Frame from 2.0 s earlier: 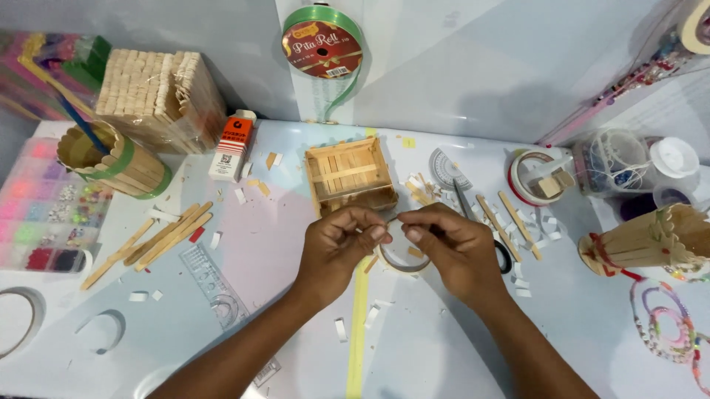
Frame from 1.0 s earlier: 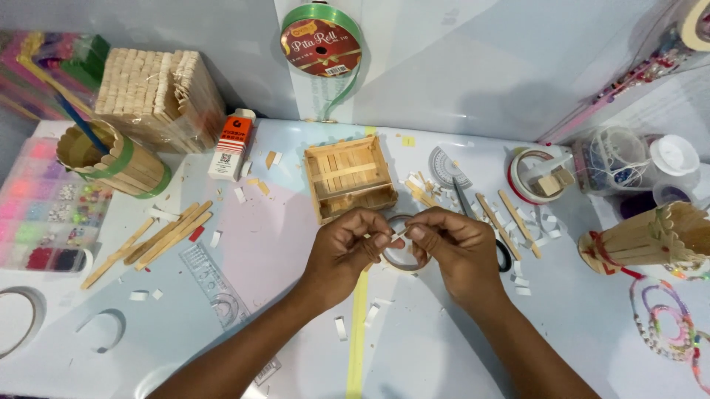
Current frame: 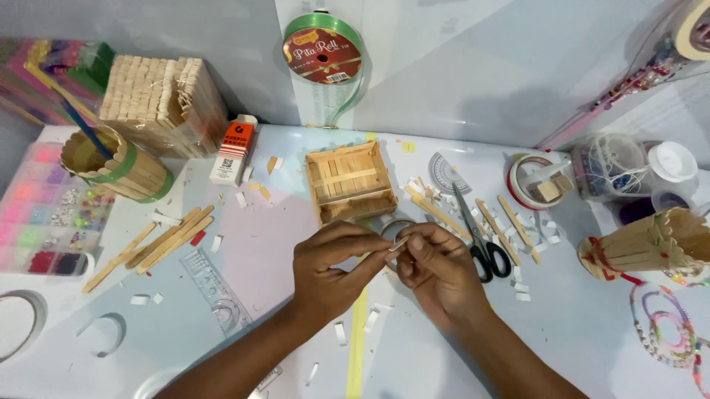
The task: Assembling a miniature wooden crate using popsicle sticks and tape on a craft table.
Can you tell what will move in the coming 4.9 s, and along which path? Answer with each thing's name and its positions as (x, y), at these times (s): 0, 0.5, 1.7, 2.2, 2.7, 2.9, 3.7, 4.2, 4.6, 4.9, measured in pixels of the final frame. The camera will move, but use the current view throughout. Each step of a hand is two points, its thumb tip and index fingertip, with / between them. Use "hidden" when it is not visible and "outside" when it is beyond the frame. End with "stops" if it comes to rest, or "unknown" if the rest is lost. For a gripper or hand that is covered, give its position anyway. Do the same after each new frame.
small taped wooden stick piece: (398, 244) (389, 241) (404, 233) (414, 211) (389, 196) (365, 197) (351, 199) stops
right hand: (413, 237)/(402, 238) (400, 246)/(392, 251) (409, 241)/(410, 239) (420, 211)/(415, 211) (391, 198)/(387, 196) (373, 195)/(371, 197) (362, 202)/(357, 199) (360, 200)/(356, 199) stops

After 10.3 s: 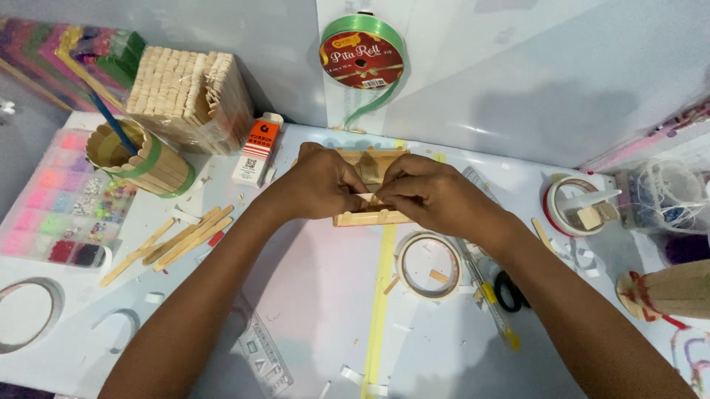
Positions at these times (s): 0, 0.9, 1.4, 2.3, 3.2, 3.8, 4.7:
small taped wooden stick piece: (371, 199) (372, 206) (370, 216) (368, 215) hidden hidden hidden
short wooden stick offcut: (438, 276) (438, 276) (438, 276) (438, 276) (438, 276) (436, 274) (401, 229)
left hand: (358, 206)/(367, 200) (362, 216)/(368, 208) (364, 223)/(366, 219) (362, 222)/(367, 217) (355, 215)/(359, 216) (347, 222)/(353, 215) (373, 227)/(370, 223)
right hand: (386, 200)/(380, 201) (387, 204)/(380, 202) (385, 217)/(379, 214) (385, 217)/(377, 215) (409, 198)/(401, 190) (445, 278)/(450, 278) (413, 229)/(403, 224)

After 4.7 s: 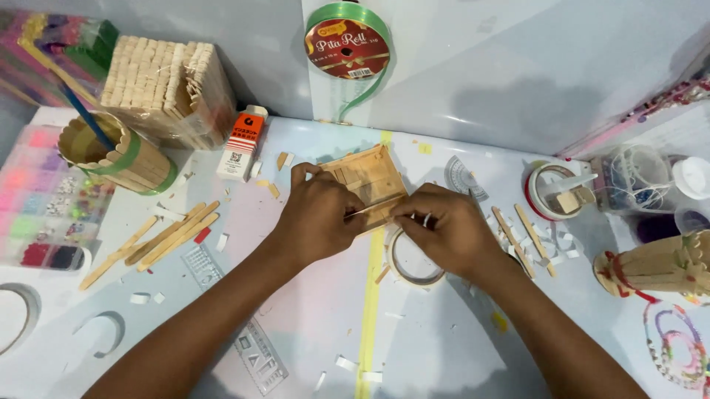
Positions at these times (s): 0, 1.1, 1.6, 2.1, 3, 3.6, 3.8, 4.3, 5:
short wooden stick offcut: (392, 219) (370, 214) hidden hidden hidden hidden hidden hidden hidden
right hand: (403, 219)/(393, 214) (375, 215)/(382, 210) (376, 214)/(380, 210) (377, 215)/(383, 210) (377, 214)/(381, 208) (378, 217)/(381, 211) (374, 218)/(378, 213) (376, 214)/(382, 213) (382, 213)/(386, 217)

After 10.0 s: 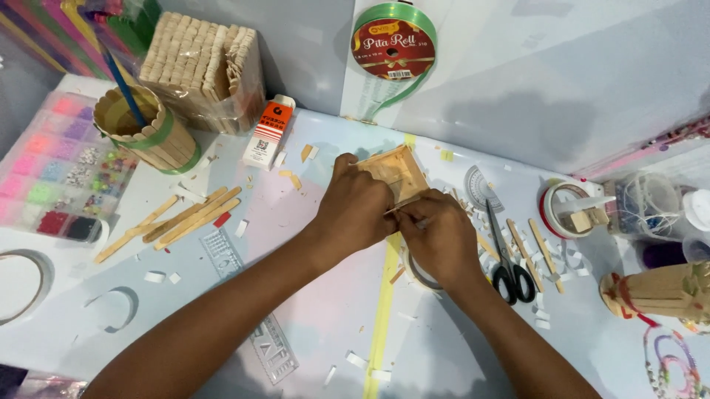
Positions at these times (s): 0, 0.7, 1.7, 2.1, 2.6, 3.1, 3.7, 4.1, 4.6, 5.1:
popsicle stick crate: (393, 191) (392, 191) (376, 214) stops
left hand: (388, 222)/(384, 214) (392, 219)/(387, 212) (372, 246)/(369, 241) stops
right hand: (400, 217)/(398, 218) (431, 221)/(420, 214) (399, 253)/(388, 251) (388, 258)/(382, 244) (388, 262)/(381, 242) (388, 262)/(379, 243) (388, 265)/(379, 244) (400, 243)/(390, 235) (385, 235)/(384, 237) (385, 236)/(383, 236)

